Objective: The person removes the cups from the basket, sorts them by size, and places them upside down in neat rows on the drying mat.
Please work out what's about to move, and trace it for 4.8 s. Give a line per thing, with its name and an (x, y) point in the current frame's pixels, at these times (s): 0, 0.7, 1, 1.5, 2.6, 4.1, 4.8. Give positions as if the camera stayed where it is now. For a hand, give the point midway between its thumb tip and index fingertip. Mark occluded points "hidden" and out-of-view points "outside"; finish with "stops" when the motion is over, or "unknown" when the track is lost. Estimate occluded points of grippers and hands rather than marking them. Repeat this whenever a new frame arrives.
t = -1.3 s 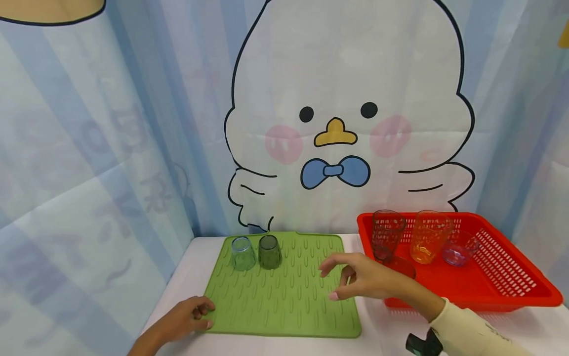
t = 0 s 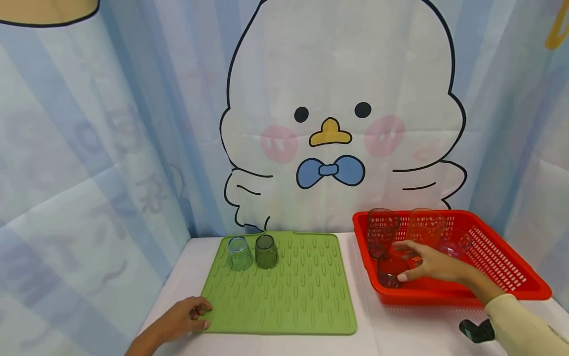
small smoky gray glass: (393, 271) (393, 270) (393, 269) (396, 257) (352, 279) (309, 320) (306, 316)
left hand: (214, 315) (214, 315) (214, 315) (220, 310) (272, 301) (309, 315) (308, 314)
right hand: (395, 258) (393, 268) (394, 265) (396, 254) (354, 276) (314, 318) (312, 315)

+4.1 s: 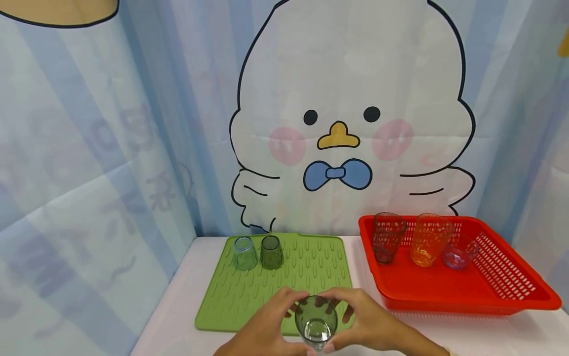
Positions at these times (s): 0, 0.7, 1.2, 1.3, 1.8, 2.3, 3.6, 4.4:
small smoky gray glass: (317, 320) (314, 317) (314, 309) (315, 307) (315, 307) (310, 309) (313, 305) (315, 296)
left hand: (315, 316) (314, 315) (316, 306) (316, 304) (317, 302) (313, 301) (303, 303) (280, 318)
right hand: (320, 319) (318, 316) (315, 317) (314, 319) (311, 320) (316, 318) (326, 299) (326, 291)

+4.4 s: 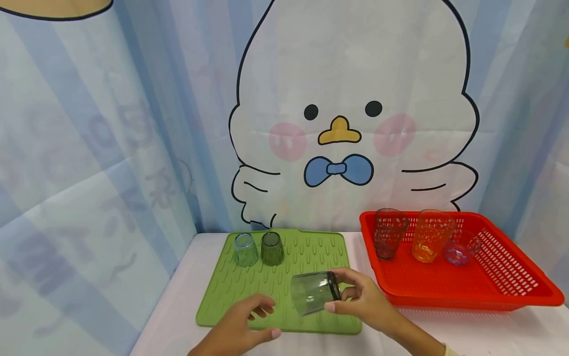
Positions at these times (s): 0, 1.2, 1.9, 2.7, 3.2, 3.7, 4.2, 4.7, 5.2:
small smoky gray glass: (316, 293) (317, 282) (302, 267) (298, 252) stops
left hand: (281, 314) (227, 308) (223, 310) stops
right hand: (327, 287) (322, 274) (307, 259) (300, 243) stops

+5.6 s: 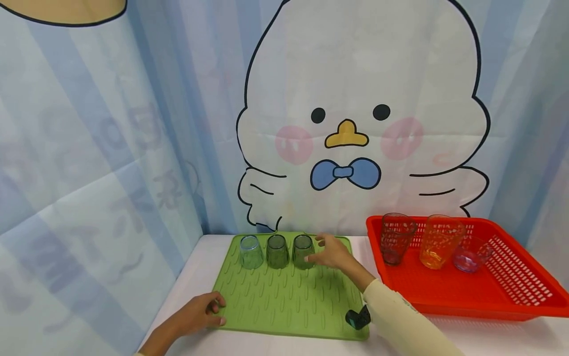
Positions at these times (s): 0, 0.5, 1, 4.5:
right hand: (311, 248) (332, 266) (393, 259) (480, 253)

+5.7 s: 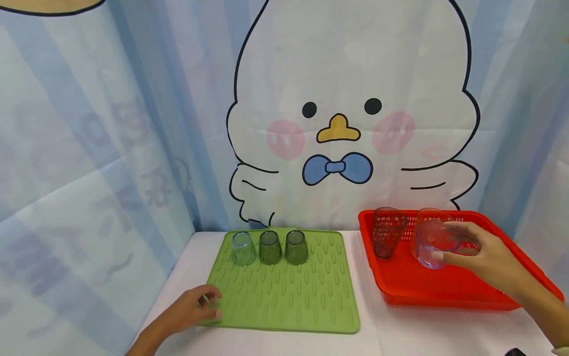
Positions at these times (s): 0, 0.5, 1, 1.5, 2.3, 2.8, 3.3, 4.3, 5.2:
small clear blue glass: (436, 244) (393, 263) (355, 286) (326, 302) (313, 309) (307, 301) (308, 297) (307, 298) (305, 304)
left hand: (225, 303) (250, 294) (280, 292) (307, 300) (313, 305) (308, 298) (308, 294) (295, 294) (292, 309)
right hand: (440, 238) (394, 257) (356, 279) (329, 298) (316, 306) (311, 307) (304, 306) (317, 298) (315, 299)

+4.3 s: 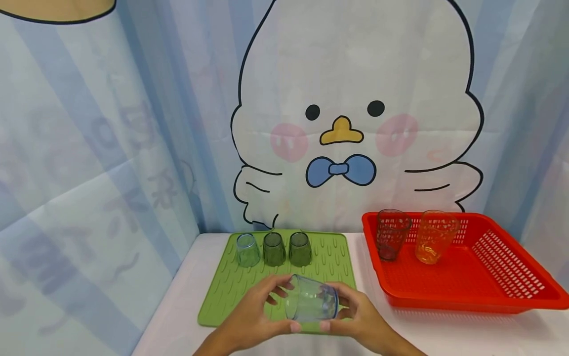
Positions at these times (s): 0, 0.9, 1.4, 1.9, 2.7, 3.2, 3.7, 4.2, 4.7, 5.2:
small clear blue glass: (311, 300) (309, 306) (313, 301) (319, 290) (316, 275) (315, 267) (323, 259) (329, 254) stops
left hand: (299, 295) (296, 310) (274, 313) (245, 308) (231, 309) stops
right hand: (321, 300) (319, 300) (322, 296) (327, 284) (319, 265) (316, 258) (322, 249) (327, 245) (328, 242) (328, 240)

